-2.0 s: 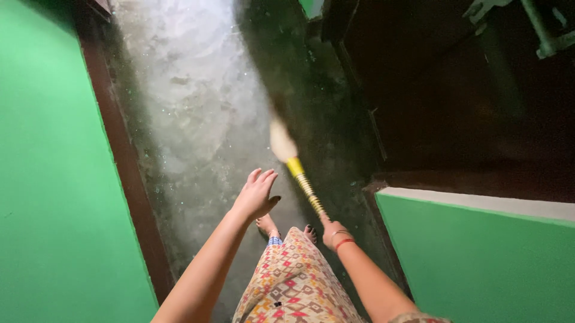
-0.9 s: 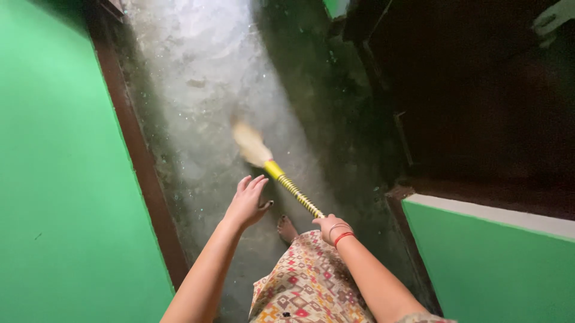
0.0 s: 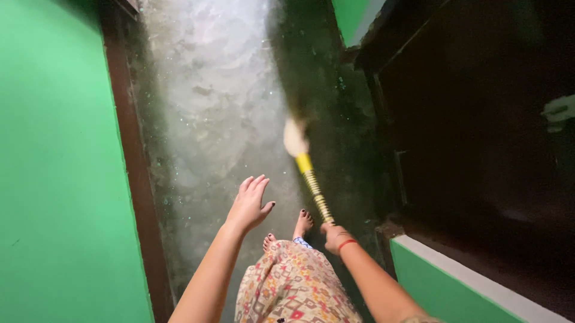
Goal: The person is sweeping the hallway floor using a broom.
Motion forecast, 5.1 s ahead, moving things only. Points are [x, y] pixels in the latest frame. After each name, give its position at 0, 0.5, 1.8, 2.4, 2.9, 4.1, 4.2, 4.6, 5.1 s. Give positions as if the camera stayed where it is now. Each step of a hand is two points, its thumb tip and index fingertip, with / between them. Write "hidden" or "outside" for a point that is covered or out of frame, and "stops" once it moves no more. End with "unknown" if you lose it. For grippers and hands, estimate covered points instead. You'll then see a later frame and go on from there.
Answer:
grass broom with yellow striped handle: [305, 165] [293, 110] [263, 115] [189, 175] [262, 128] [243, 239] [268, 223] [340, 220] [228, 262]
left hand: [272, 205]/[265, 179] [251, 207]/[244, 183] [204, 220]/[196, 198] [185, 229]/[175, 209] [189, 221]/[180, 202] [228, 279]/[215, 257] [228, 294]/[216, 270] outside/[215, 304] outside/[194, 319]
right hand: [329, 242]/[322, 232] [328, 188]/[321, 176] [277, 174]/[286, 152] [265, 167]/[250, 164] [281, 190]/[288, 181] [347, 290]/[324, 276] [361, 306]/[344, 283] [350, 281]/[357, 274] outside/[290, 300]

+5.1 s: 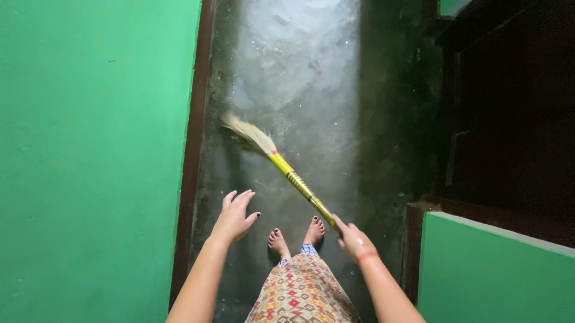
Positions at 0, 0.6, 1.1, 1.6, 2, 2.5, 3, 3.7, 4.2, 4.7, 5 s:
grass broom with yellow striped handle: [283, 165] [309, 131] [255, 170] [341, 179] [258, 206] [360, 229] [321, 256] [355, 285] [297, 256] [388, 235] [320, 198]
left hand: [256, 217]/[252, 193] [242, 215]/[236, 192] [224, 227]/[218, 205] [229, 235]/[224, 213] [232, 249]/[226, 226] [266, 290]/[262, 265] outside/[266, 301] [260, 317]/[261, 289] [252, 301]/[254, 275] [291, 264]/[291, 238] [324, 246]/[326, 220]
right hand: [340, 241]/[334, 216] [320, 192]/[328, 179] [345, 205]/[326, 191] [335, 242]/[349, 226] [316, 264]/[301, 238] outside/[389, 306] outside/[327, 320] outside outside [373, 305]/[370, 281] [351, 269]/[339, 258]

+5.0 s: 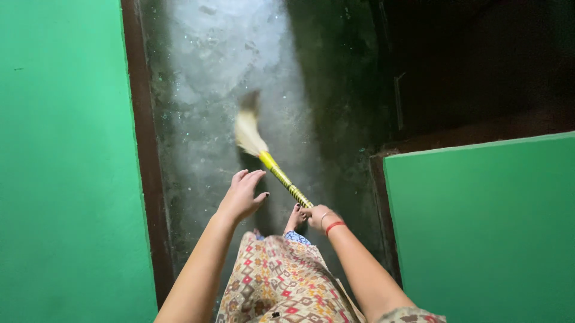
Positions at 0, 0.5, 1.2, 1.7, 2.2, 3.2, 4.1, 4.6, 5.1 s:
grass broom with yellow striped handle: [269, 161] [363, 136] [241, 112] [334, 83] [224, 59] [211, 71] [200, 49] [253, 92] [206, 130]
left hand: [265, 196]/[262, 172] [249, 179]/[248, 157] [231, 129]/[229, 111] [214, 105]/[211, 88] [219, 65]/[215, 49] [206, 81]/[199, 66] [192, 114]/[183, 101] [181, 150]/[173, 137] [204, 184]/[196, 170]
right hand: [312, 220]/[300, 215] [348, 197]/[353, 184] [314, 183]/[301, 174] [327, 144]/[325, 136] [301, 119]/[283, 111] [286, 87]/[270, 91] [255, 78]/[247, 69] [302, 154]/[301, 135] [274, 153]/[260, 146]

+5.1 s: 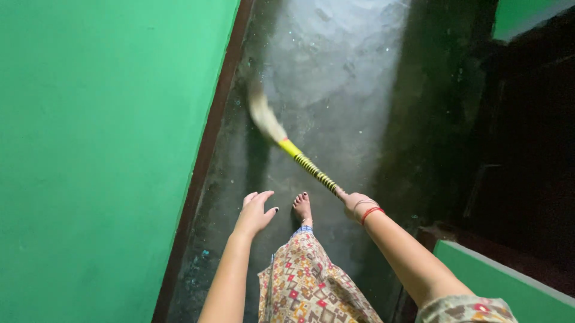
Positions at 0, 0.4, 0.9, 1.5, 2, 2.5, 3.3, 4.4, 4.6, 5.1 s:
grass broom with yellow striped handle: [291, 150] [328, 213] [326, 219] [275, 276] [292, 269] outside [313, 247] outside outside outside
left hand: [274, 210]/[271, 192] [280, 259]/[277, 238] [259, 308]/[256, 286] outside/[215, 319] outside outside outside outside outside outside
right hand: [351, 205]/[337, 189] [401, 322]/[389, 295] [345, 298]/[349, 272] outside outside outside [306, 313]/[315, 295] outside outside outside

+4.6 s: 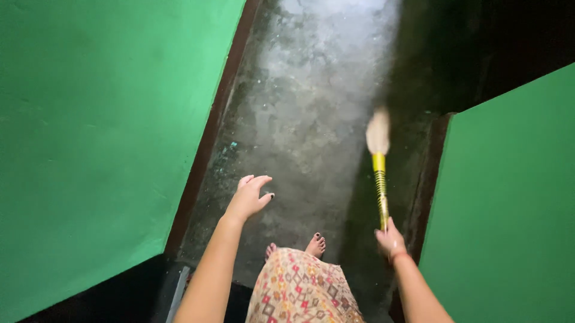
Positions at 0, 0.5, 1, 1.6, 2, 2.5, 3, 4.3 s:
grass broom with yellow striped handle: [379, 164] [289, 176] [302, 164] [267, 204] [335, 155] [418, 150] [332, 123] [436, 38]
left hand: [270, 197]/[268, 179] [252, 220]/[251, 203] [240, 221]/[239, 204] [243, 212]/[248, 196] [307, 185]/[310, 169] [361, 154]/[364, 138] [347, 103]/[351, 89] [390, 48]/[391, 37]
right hand: [377, 231]/[389, 215] [333, 243]/[325, 225] [319, 231]/[324, 211] [341, 293]/[322, 275] [381, 271]/[372, 245] [402, 211]/[405, 192] [393, 194]/[374, 180] [429, 117]/[430, 104]

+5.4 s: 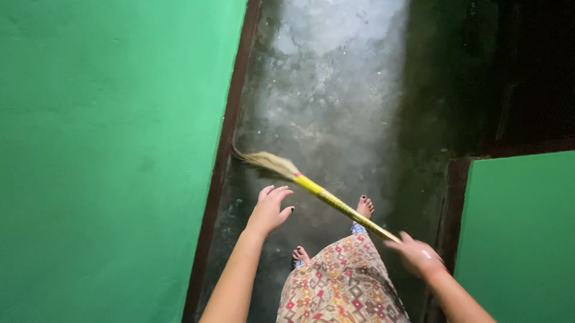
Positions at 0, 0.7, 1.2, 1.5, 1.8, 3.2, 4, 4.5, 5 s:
grass broom with yellow striped handle: [309, 185] [296, 210] [371, 256] [402, 280] [330, 284] [423, 238] [384, 190] [394, 182] [299, 223]
left hand: [291, 213]/[290, 194] [266, 278]/[265, 261] outside/[278, 322] outside outside [313, 296]/[316, 277] [335, 233]/[338, 215] [323, 236]/[325, 217] [287, 229]/[288, 211]
right hand: [406, 254]/[386, 244] [345, 267]/[353, 266] outside outside outside [400, 312]/[414, 299] [407, 306]/[417, 276] [393, 253]/[407, 234] [372, 315]/[354, 276]

